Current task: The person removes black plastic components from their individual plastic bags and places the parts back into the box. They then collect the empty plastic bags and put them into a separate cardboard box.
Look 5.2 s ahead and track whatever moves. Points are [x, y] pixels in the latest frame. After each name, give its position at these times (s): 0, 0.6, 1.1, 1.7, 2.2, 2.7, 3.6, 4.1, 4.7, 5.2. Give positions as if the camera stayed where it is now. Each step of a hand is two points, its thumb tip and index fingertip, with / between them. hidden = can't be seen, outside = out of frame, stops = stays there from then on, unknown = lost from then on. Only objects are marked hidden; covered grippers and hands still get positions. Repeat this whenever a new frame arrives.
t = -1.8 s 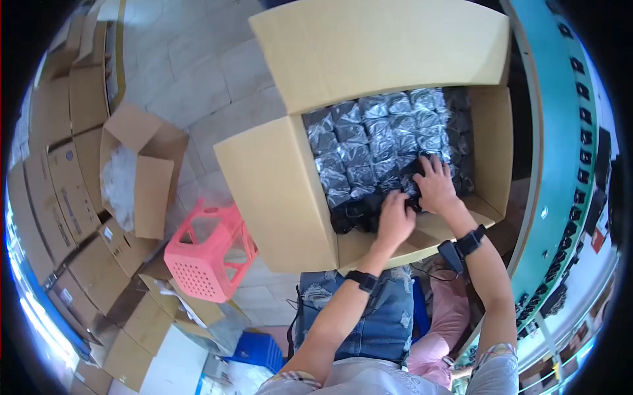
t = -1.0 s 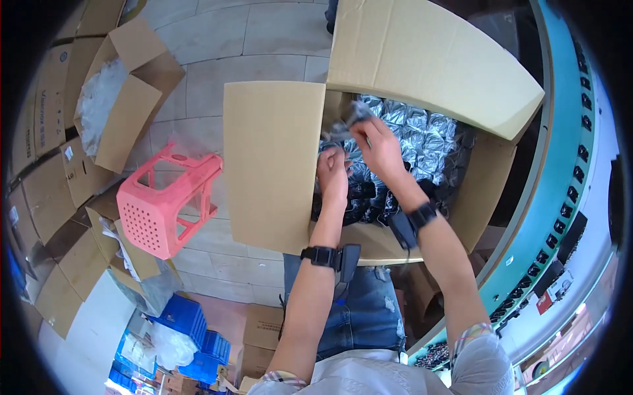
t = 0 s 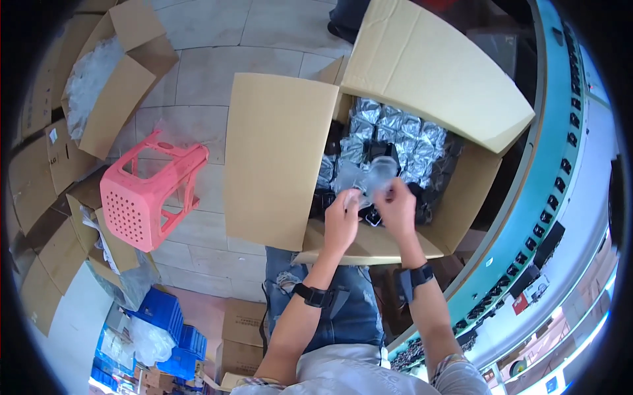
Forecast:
bunch of clear plastic bags: [349, 179] [345, 247] [333, 236] [310, 266] [310, 261] [315, 261] [305, 269] [315, 271] [320, 256] [326, 263]
left hand: [356, 196]/[358, 191] [336, 236]/[333, 246] [323, 227]/[330, 237] [303, 270]/[306, 261] [303, 269]/[309, 256] [309, 268]/[314, 256] [299, 281]/[301, 274] [304, 279]/[308, 254] [314, 256]/[316, 242] [319, 261]/[324, 246]
right hand: [377, 193]/[381, 191] [314, 145]/[315, 139] [338, 162]/[341, 161] [319, 174]/[330, 154] [331, 163]/[336, 160] [316, 158]/[317, 153] [313, 174]/[312, 171] [366, 180]/[366, 175] [348, 187]/[346, 174] [364, 164]/[369, 153]

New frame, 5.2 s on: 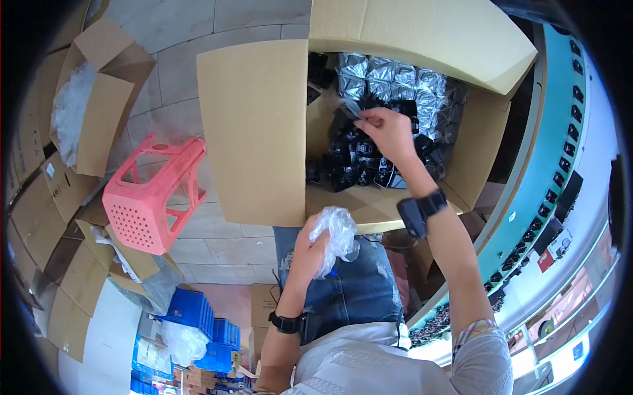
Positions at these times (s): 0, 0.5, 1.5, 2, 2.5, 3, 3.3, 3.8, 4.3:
bunch of clear plastic bags: [336, 235] [336, 223] [350, 218] [342, 226] [342, 238] [340, 246] [334, 248] [323, 271] [316, 268]
clear plastic bag: [348, 111] [336, 193] hidden hidden hidden hidden hidden hidden hidden
clear plastic bag: hidden hidden hidden hidden hidden [352, 127] [326, 198] hidden hidden
left hand: [329, 234]/[332, 217] [327, 216]/[328, 195] [350, 194]/[354, 199] [339, 203]/[342, 193] [328, 219]/[336, 218] [326, 229]/[332, 226] [323, 224]/[334, 221] [316, 253]/[319, 249] [306, 254]/[310, 249]
right hand: [363, 122]/[366, 110] [336, 182]/[336, 181] [349, 73]/[343, 62] [368, 117]/[368, 113] [340, 139]/[339, 131] [360, 137]/[363, 135] [337, 229]/[336, 225] [305, 171]/[307, 170] [323, 166]/[320, 164]

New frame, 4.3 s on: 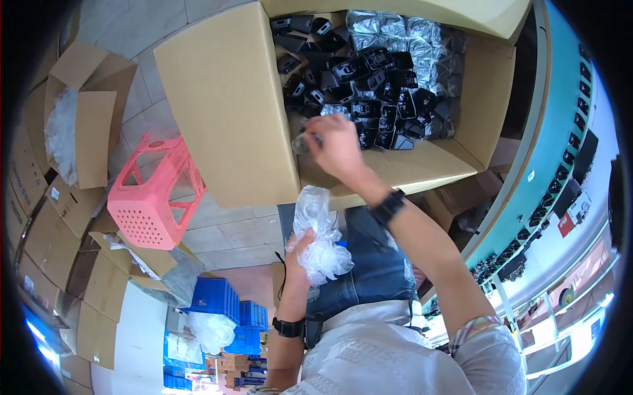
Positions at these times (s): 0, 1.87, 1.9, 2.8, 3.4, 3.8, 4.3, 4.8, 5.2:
bunch of clear plastic bags: [320, 245] [327, 237] [327, 237] [309, 237] [339, 251] [344, 247] [343, 243] stops
bunch of clear plastic bags: hidden hidden hidden hidden hidden hidden [371, 112] [362, 128] [355, 140]
left hand: [308, 231]/[313, 225] [323, 223]/[316, 209] [322, 223]/[315, 210] [299, 224]/[306, 219] [329, 230]/[335, 237] [326, 224]/[338, 225] [331, 227]/[337, 218] [332, 229]/[337, 217] [328, 225]/[334, 214]
right hand: [315, 134]/[312, 133] [336, 140]/[340, 135] [340, 138]/[344, 133] [398, 101]/[407, 88] [334, 129]/[330, 125] [352, 122]/[347, 106] [394, 115]/[392, 107] [354, 151]/[353, 147] [360, 130]/[367, 133]

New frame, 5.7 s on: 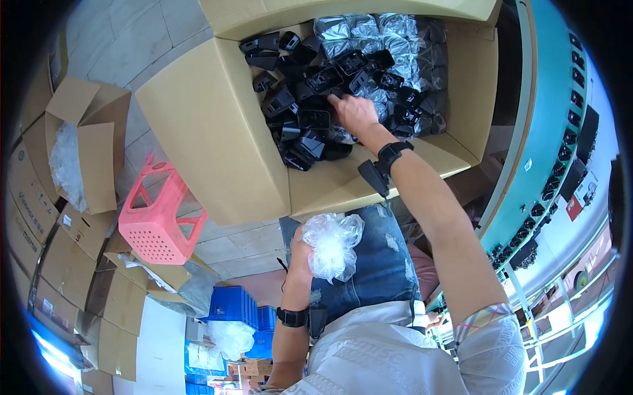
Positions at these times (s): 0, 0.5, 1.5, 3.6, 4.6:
bunch of clear plastic bags: [332, 245] [333, 245] [327, 243] [320, 227] [322, 143]
bunch of clear plastic bags: [344, 138] [350, 127] [336, 106] [359, 100] hidden
left hand: [321, 231]/[327, 221] [322, 228]/[328, 219] [314, 228]/[322, 216] [328, 217]/[325, 203] [311, 155]/[336, 141]
right hand: [338, 107]/[334, 98] [351, 96]/[364, 102] [336, 77]/[341, 76] [379, 74]/[387, 89] [333, 142]/[335, 123]

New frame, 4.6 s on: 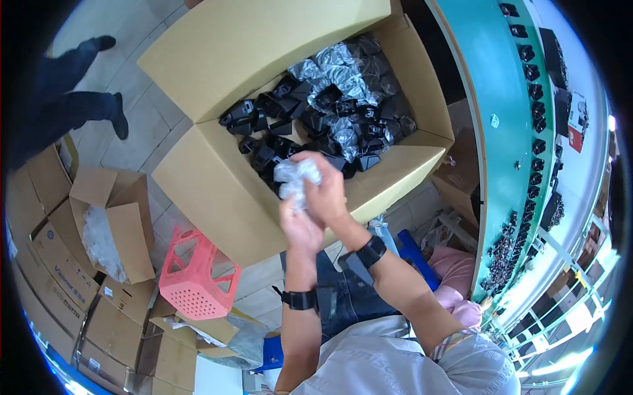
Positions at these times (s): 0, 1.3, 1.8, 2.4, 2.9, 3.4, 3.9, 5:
bunch of clear plastic bags: [297, 180] [312, 217] stops
bunch of clear plastic bags: hidden [347, 147] [361, 144] [364, 145] [357, 112] [351, 118] [347, 123] [313, 102]
left hand: [290, 191]/[311, 174] [309, 203]/[306, 203] [314, 202]/[311, 201] [316, 200]/[313, 199] stops
right hand: [304, 176]/[299, 161] [359, 138]/[360, 135] [333, 124]/[328, 119] [332, 126]/[330, 123] [314, 108]/[314, 103] [335, 99]/[339, 96] [331, 96]/[343, 99] [285, 79]/[295, 71]

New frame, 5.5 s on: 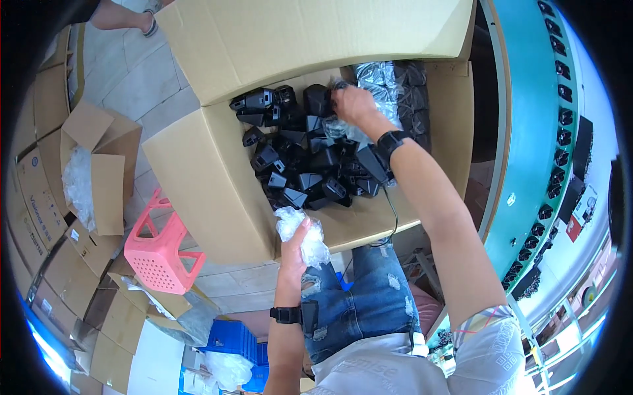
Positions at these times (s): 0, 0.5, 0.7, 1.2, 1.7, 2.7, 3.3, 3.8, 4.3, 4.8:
bunch of clear plastic bags: [354, 126] [365, 126] [365, 110] [386, 133] [381, 121] [384, 100] [397, 151] [423, 142] [384, 168] [396, 161]
right hand: [338, 105]/[338, 103] [334, 107]/[324, 92] [326, 95]/[327, 96] [385, 97]/[390, 87] [359, 93]/[356, 86] [354, 82]/[356, 79] [373, 122]/[367, 113] [432, 104]/[428, 104] [367, 143]/[365, 133] [384, 120]/[388, 118]

